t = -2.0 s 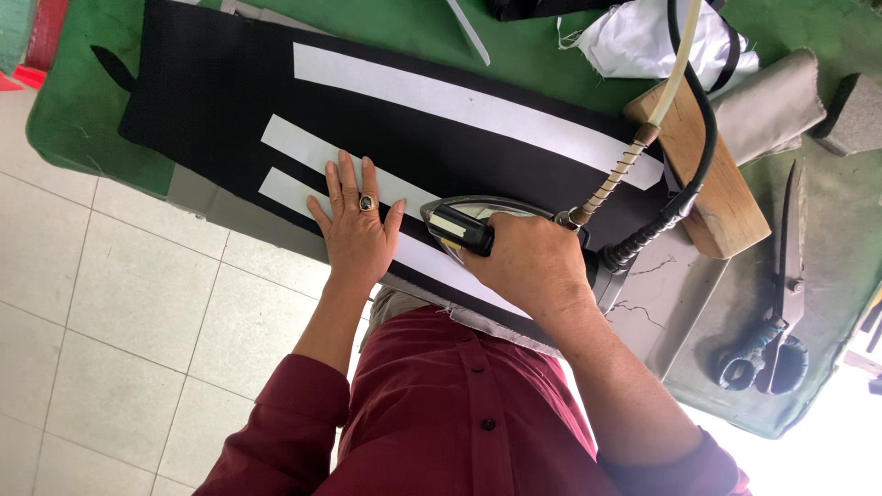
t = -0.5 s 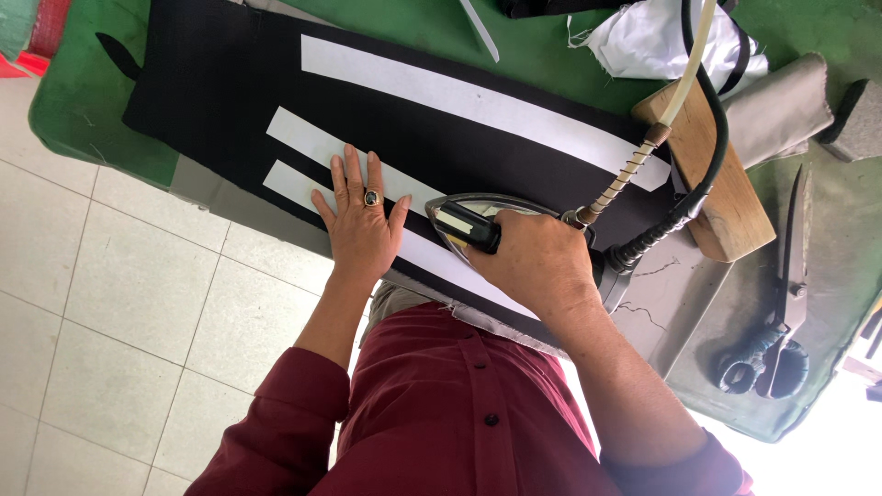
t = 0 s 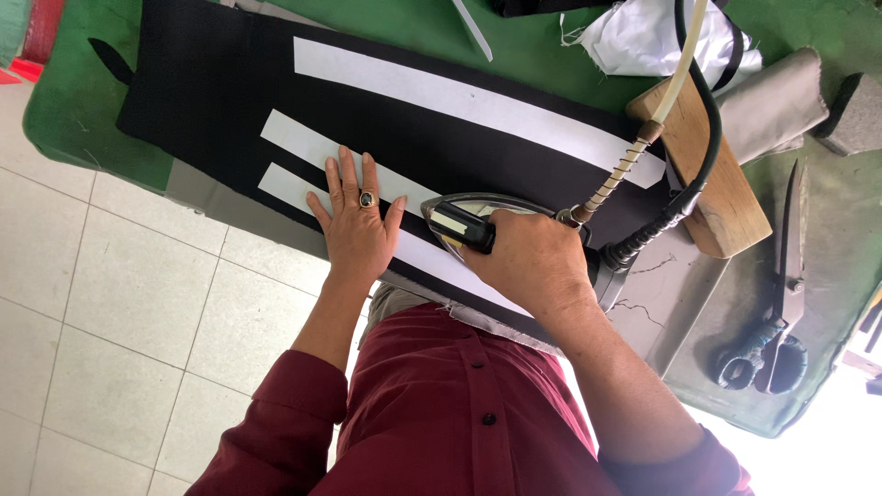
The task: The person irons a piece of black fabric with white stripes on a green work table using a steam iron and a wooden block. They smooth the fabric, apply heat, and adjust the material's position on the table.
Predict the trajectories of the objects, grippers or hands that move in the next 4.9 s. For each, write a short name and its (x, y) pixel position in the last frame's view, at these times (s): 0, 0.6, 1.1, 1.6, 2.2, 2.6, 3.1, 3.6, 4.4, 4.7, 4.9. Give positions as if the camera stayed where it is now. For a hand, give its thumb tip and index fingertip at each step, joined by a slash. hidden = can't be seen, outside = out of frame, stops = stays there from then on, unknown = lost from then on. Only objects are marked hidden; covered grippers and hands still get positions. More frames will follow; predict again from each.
steam iron with black handle: (515, 245) (519, 245) (596, 292) (590, 286) (585, 287) (590, 284) (591, 284) (466, 236) (385, 189) stops
left hand: (403, 199)/(368, 156) (404, 200)/(369, 157) (404, 199)/(367, 156) (395, 190)/(367, 153) (440, 253)/(443, 197) (445, 253)/(447, 196) (444, 260)/(448, 201) (379, 214)/(371, 158) (298, 172)/(275, 112) stops
right hand: (468, 259)/(494, 241) (468, 263)/(495, 248) (554, 313)/(582, 296) (567, 316)/(590, 298) (573, 314)/(593, 307) (566, 310)/(590, 304) (559, 295)/(588, 303) (425, 241)/(449, 234) (351, 202)/(380, 198) stops

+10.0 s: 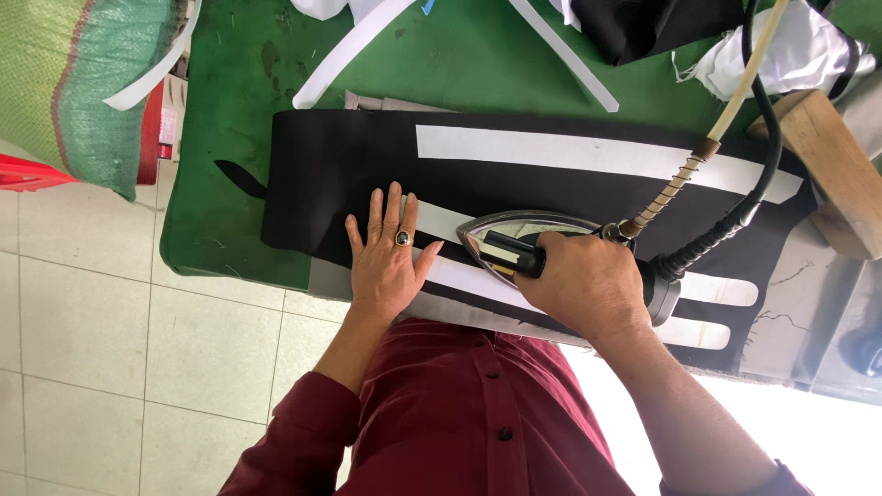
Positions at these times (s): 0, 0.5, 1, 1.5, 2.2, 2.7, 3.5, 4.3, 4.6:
steam iron with black handle: (562, 262) (563, 262) (564, 262) (563, 262) (505, 250) (442, 225) (453, 224) stops
left hand: (441, 245)/(413, 196) (441, 246)/(414, 196) (441, 246)/(413, 196) (441, 245)/(413, 196) (406, 233)/(382, 193) (375, 232)/(350, 194) stops
right hand: (525, 282)/(543, 259) (527, 282)/(544, 259) (525, 281)/(543, 259) (528, 280)/(543, 259) (474, 266)/(494, 246) (407, 238)/(430, 216) stops

